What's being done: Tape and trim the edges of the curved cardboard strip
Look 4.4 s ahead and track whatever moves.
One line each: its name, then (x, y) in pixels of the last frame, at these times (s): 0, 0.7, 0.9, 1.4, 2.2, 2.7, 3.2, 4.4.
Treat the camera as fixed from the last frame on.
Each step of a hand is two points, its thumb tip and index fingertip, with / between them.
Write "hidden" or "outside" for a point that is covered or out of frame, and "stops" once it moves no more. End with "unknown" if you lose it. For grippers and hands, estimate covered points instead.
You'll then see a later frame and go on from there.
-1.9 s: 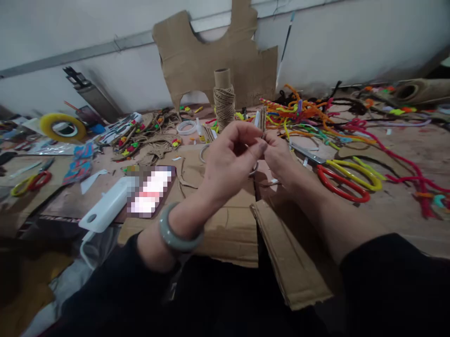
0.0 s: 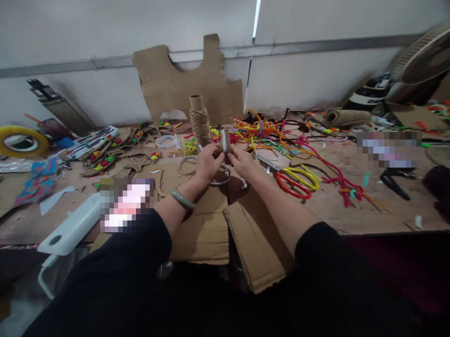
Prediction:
curved cardboard strip with white tape: (222, 150) (219, 152) (206, 155) (212, 163) (210, 158) (216, 157) (216, 162) (217, 163)
left hand: (222, 154)/(222, 155) (212, 155)/(215, 156) (208, 163)/(211, 165) (215, 174)/(218, 175) (210, 158)/(214, 156) (214, 160)/(216, 162) stops

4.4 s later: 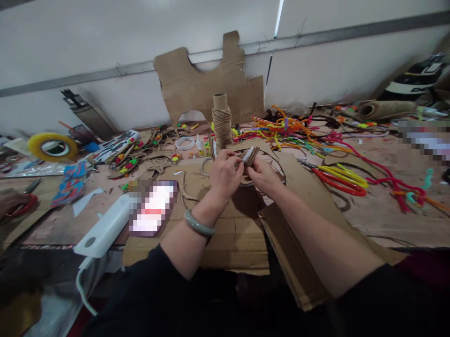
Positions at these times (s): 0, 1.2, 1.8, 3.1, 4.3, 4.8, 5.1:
curved cardboard strip with white tape: (245, 163) (245, 162) (244, 154) (244, 157) (241, 163) (248, 187) (246, 187)
left hand: (240, 163)/(242, 164) (238, 159)/(241, 162) (241, 157)/(239, 159) (248, 160)/(246, 163) (222, 147)/(222, 149) (251, 166)/(248, 170) (249, 166)/(245, 170)
right hand: (244, 169)/(239, 165) (244, 166)/(240, 161) (249, 156)/(250, 154) (251, 156)/(255, 156) (278, 136)/(264, 149) (247, 162)/(251, 169) (250, 161)/(253, 168)

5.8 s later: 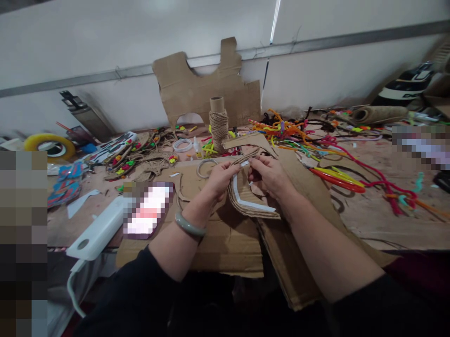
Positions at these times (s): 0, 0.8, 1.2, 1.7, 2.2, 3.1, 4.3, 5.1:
curved cardboard strip with white tape: (238, 190) (241, 177) stops
left hand: (244, 168)/(241, 170) (244, 168)/(242, 170) (243, 166)/(242, 167) (237, 166)/(239, 169) stops

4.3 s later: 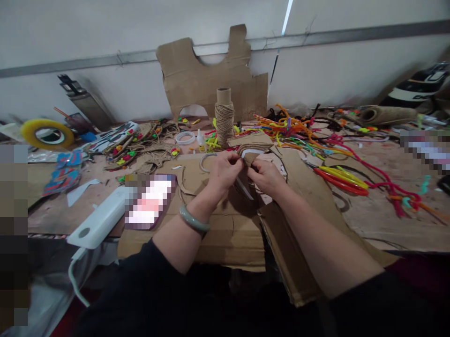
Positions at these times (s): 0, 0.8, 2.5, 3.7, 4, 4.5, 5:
curved cardboard strip with white tape: (245, 171) (245, 171) (246, 167) (239, 155) (238, 151) stops
left hand: (239, 162)/(242, 164) (239, 163)/(242, 166) (245, 159)/(243, 162) (251, 166)/(251, 158) (250, 171)/(252, 167) stops
right hand: (247, 169)/(251, 176) (245, 168)/(247, 174) (255, 156)/(255, 164) (255, 157)/(252, 155) (250, 162)/(247, 162) stops

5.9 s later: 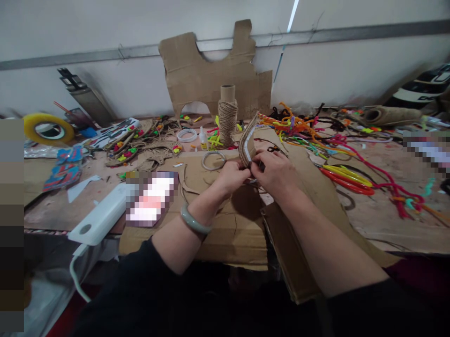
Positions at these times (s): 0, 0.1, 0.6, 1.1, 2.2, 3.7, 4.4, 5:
left hand: (252, 174)/(256, 173) (253, 174)/(257, 172) (255, 174)/(257, 173) (247, 164)/(248, 165) (247, 162)/(249, 165) (238, 146)/(235, 149) (249, 158)/(246, 159) (239, 149)/(235, 151)
right hand: (254, 163)/(251, 164) (255, 163)/(252, 165) (257, 163)/(253, 164) (253, 162)/(252, 165) (254, 160)/(252, 163) (266, 146)/(269, 136) (250, 158)/(253, 159) (254, 154)/(260, 155)

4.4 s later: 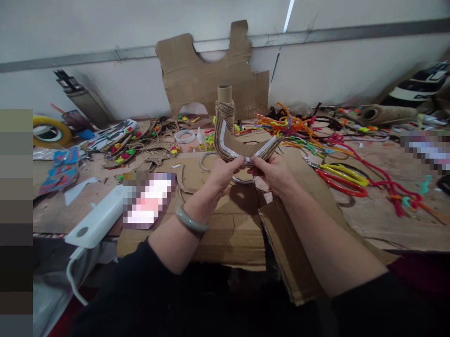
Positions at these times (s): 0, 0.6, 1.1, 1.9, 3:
left hand: (246, 158)/(244, 159) (236, 149)/(233, 152) (228, 149)/(227, 150) (226, 144)/(224, 149) (231, 151)/(231, 155)
right hand: (248, 158)/(250, 159) (251, 154)/(257, 155) (253, 153)/(258, 156) (255, 150)/(257, 154) (267, 136)/(273, 138)

